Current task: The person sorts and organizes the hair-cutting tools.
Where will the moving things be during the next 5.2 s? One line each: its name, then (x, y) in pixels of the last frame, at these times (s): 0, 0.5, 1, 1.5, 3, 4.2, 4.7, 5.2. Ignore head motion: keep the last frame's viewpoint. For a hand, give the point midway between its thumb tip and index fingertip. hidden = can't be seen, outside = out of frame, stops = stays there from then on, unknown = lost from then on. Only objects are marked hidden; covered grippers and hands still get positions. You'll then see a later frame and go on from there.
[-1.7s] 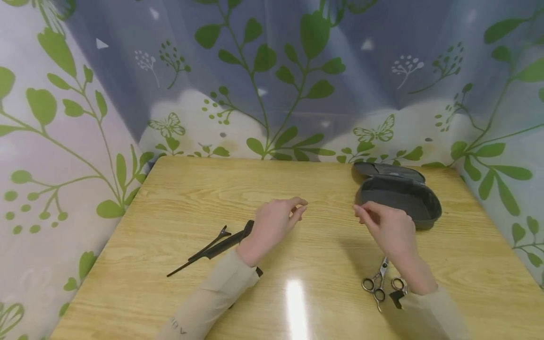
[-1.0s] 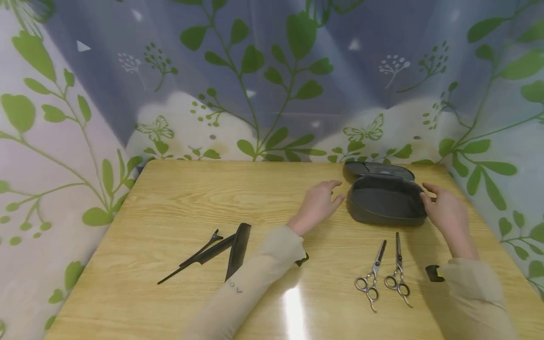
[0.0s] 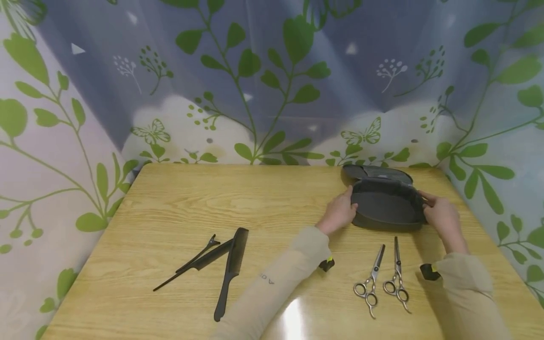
gray zippered case: (385, 199) (383, 200) (374, 200) (364, 201) (340, 202) (322, 201) (312, 200) (302, 200)
left hand: (349, 192) (348, 195) (338, 194) (329, 195) (306, 196) (288, 196) (279, 196) (268, 195)
right hand: (415, 196) (411, 198) (401, 197) (391, 197) (368, 197) (349, 194) (340, 194) (329, 193)

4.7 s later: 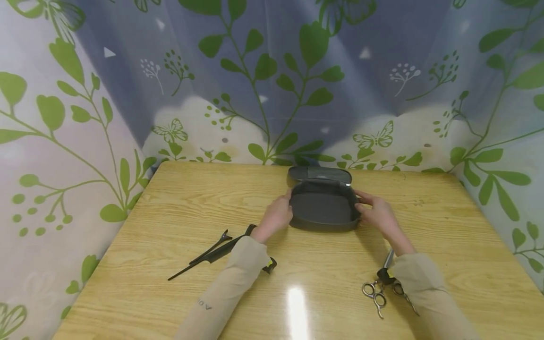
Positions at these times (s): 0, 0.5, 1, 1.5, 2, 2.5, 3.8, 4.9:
gray zippered case: (323, 199) (313, 199) (305, 199) (305, 199) (304, 199) (304, 201) (303, 213) (302, 222)
left hand: (290, 195) (279, 195) (273, 194) (272, 186) (274, 188) (274, 190) (270, 201) (270, 211)
right hand: (351, 195) (340, 194) (333, 194) (334, 192) (333, 192) (333, 194) (331, 206) (332, 214)

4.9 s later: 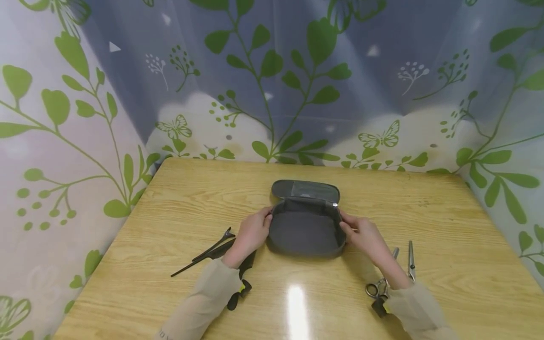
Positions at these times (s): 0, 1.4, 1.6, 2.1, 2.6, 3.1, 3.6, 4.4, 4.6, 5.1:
gray zippered case: (306, 221) (304, 239) (305, 239) (306, 245) (305, 248) stops
left hand: (273, 209) (270, 227) (270, 228) (271, 232) (270, 236) stops
right hand: (336, 214) (338, 234) (338, 235) (339, 240) (340, 244) (340, 245) (342, 245) (379, 267) stops

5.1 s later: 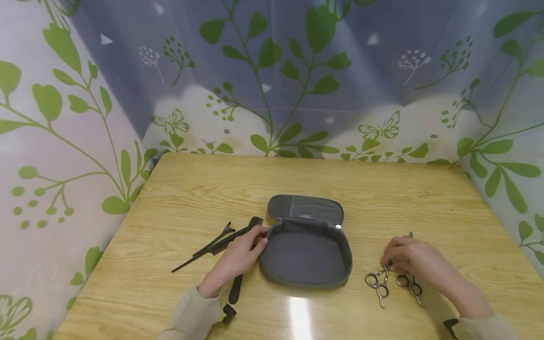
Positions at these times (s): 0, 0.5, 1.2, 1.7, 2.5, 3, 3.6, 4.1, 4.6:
silver hair scissors with black finger rings: (387, 267) (388, 262) (388, 236) (335, 236) (310, 252) (295, 234) (253, 204) (250, 207) (250, 208)
left hand: (270, 232) (270, 232) (269, 222) (296, 221) (293, 237) (277, 222) (234, 198) stops
right hand: (380, 263) (381, 259) (384, 234) (336, 232) (312, 249) (303, 228) (302, 202) (292, 205) (289, 208)

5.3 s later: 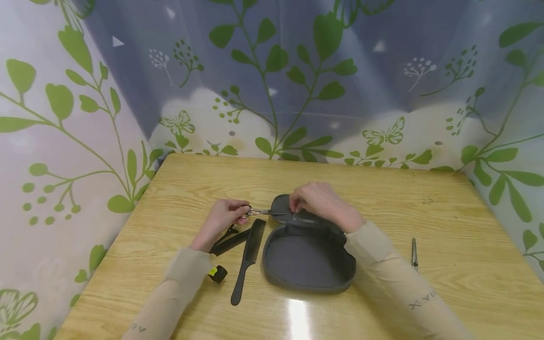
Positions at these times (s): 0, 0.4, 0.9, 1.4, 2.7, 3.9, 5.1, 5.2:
silver hair scissors with black finger rings: (264, 212) (278, 212) (282, 212) (286, 213) (294, 213) (297, 214) stops
left hand: (251, 204) (265, 204) (266, 206) (273, 209) (290, 209) (286, 206) stops
right hand: (293, 208) (293, 208) (293, 208) (293, 208) (292, 209) (309, 195) (404, 259) (405, 263)

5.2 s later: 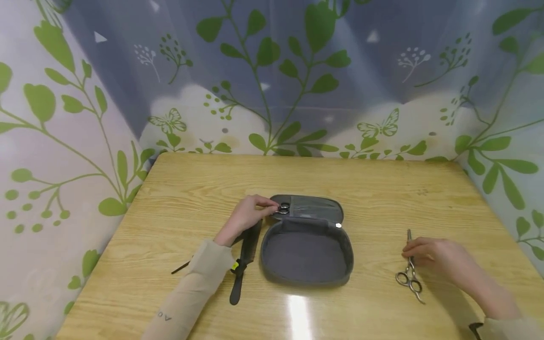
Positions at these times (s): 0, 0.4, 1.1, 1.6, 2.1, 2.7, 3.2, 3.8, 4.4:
silver hair scissors with black finger rings: (411, 261) (411, 261) (411, 250) (376, 220) (325, 217) (309, 224) (295, 211) (251, 195) (255, 197)
left hand: (278, 205) (279, 206) (276, 202) (282, 190) (298, 204) (293, 213) (279, 201) (233, 189) (237, 189)
right hand: (402, 255) (402, 258) (404, 247) (375, 220) (328, 216) (312, 224) (301, 207) (294, 188) (290, 195)

